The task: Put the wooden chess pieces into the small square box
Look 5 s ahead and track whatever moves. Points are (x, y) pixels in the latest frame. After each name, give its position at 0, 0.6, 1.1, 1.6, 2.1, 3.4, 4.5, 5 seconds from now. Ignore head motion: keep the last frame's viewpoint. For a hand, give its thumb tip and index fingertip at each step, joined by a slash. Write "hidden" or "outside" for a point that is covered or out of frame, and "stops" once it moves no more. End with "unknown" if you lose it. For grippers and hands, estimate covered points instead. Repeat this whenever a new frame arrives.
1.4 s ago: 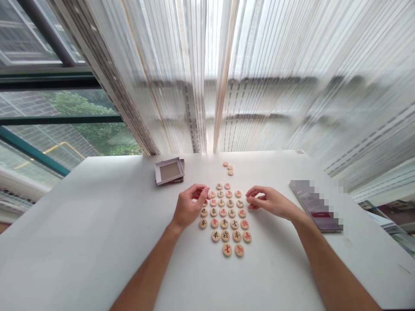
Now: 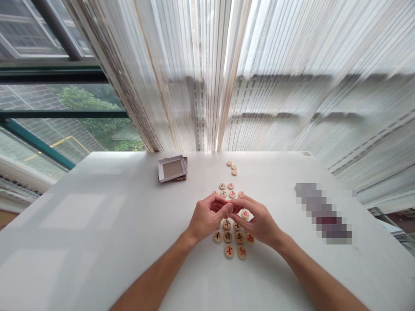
round wooden chess piece with red character: (234, 203) (232, 201) (232, 203) (232, 204) (231, 202) hidden (255, 200) (252, 204)
left hand: (233, 206)/(229, 206) (233, 207)/(231, 199) (233, 210)/(234, 201) (234, 211)/(236, 203) (232, 206)/(230, 201) (233, 207)/(229, 206) (212, 190)/(212, 189) (206, 185)/(205, 184)
right hand: (232, 214)/(226, 205) (236, 209)/(229, 197) (234, 208)/(231, 201) (236, 204)/(233, 203) (234, 210)/(228, 200) (232, 214)/(227, 206) (255, 200)/(255, 199) (251, 201)/(255, 203)

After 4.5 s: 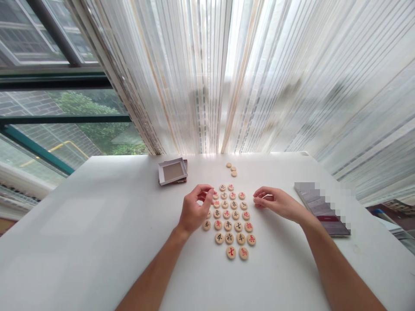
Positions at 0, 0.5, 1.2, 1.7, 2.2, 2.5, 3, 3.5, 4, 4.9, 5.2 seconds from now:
round wooden chess piece with black character: (229, 165) (229, 165) (229, 165) (229, 165) hidden hidden hidden hidden hidden (221, 169) (225, 178)
left hand: (214, 192)/(213, 190) (207, 186)/(206, 186) (211, 188)/(210, 187) (229, 167)/(229, 169) (241, 175)/(234, 171) (235, 173)/(232, 171) (236, 172)/(232, 163) (233, 177)/(236, 171) (242, 178)/(244, 171) (229, 175)/(228, 171) (242, 192)/(240, 184)
right hand: (256, 200)/(255, 199) (252, 202)/(255, 204) (254, 201)/(259, 204) (255, 202)/(258, 204) (261, 186)/(261, 190) (264, 182)/(263, 187) (265, 181)/(264, 186) (265, 182)/(263, 186) (263, 182)/(262, 187) (263, 182)/(261, 186) (251, 194)/(247, 185)

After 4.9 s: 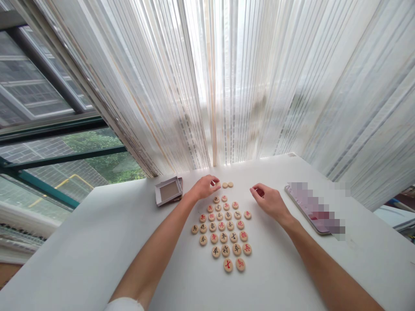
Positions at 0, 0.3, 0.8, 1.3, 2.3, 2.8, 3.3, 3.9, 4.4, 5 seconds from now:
round wooden chess piece with black character: (213, 183) (217, 192) (225, 214) (222, 219) (224, 218) (231, 206) (228, 207) (229, 209) (232, 206) (237, 198)
left hand: (222, 187)/(221, 183) (229, 203)/(228, 195) (224, 215)/(226, 212) (220, 216)/(223, 215) (224, 220)/(223, 216) (229, 205)/(231, 204) (229, 209)/(229, 210) (227, 211)/(229, 207) (232, 214)/(233, 206) (230, 208)/(232, 203)
right hand: (252, 189)/(253, 194) (238, 204)/(234, 196) (228, 221)/(220, 210) (226, 224)/(219, 215) (228, 225)/(220, 216) (234, 212)/(229, 203) (232, 216)/(226, 207) (234, 213)/(229, 205) (233, 207)/(235, 205) (239, 203)/(235, 194)

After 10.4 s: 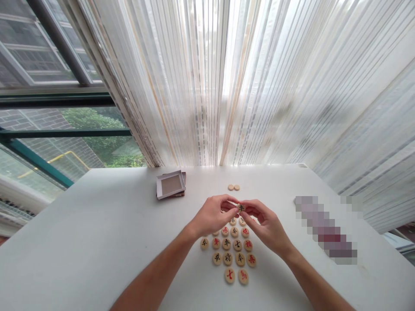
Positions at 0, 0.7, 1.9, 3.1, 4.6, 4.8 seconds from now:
round wooden chess piece with black character: (240, 207) (246, 208) (256, 234) stops
round wooden chess piece with red character: (237, 187) (237, 187) (237, 187) (237, 187) (245, 198) (244, 201)
left hand: (242, 210)/(242, 205) (241, 207)/(241, 207) (234, 208)/(236, 206) (225, 196)/(226, 196) (248, 202)/(249, 195) (247, 215)/(247, 211)
right hand: (243, 214)/(240, 204) (247, 209)/(249, 206) (254, 230)/(265, 234) (259, 207)/(266, 216) (259, 198)/(257, 193) (248, 217)/(244, 211)

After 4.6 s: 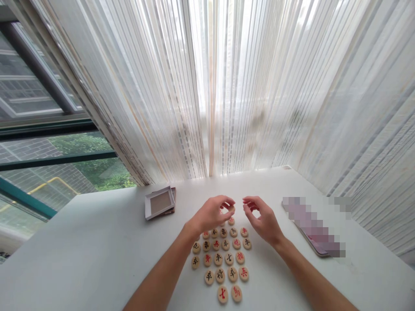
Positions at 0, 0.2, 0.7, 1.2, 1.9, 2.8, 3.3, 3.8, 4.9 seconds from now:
round wooden chess piece with red character: (231, 208) (231, 212) (229, 224) (228, 224) (230, 218) (232, 219) stops
left hand: (236, 212)/(237, 205) (232, 226)/(233, 221) (229, 224)/(230, 224) (230, 227)/(229, 224) (229, 224)/(232, 220) (232, 227)/(234, 220) (234, 223)/(234, 218) (235, 221)/(236, 215) (236, 221)/(237, 220)
right hand: (245, 206)/(243, 201) (235, 228)/(230, 223) (232, 231)/(228, 224) (231, 232)/(228, 224) (233, 227)/(230, 218) (235, 217)/(234, 218) (234, 226)/(233, 218) (235, 224)/(235, 214) (237, 216)/(238, 221)

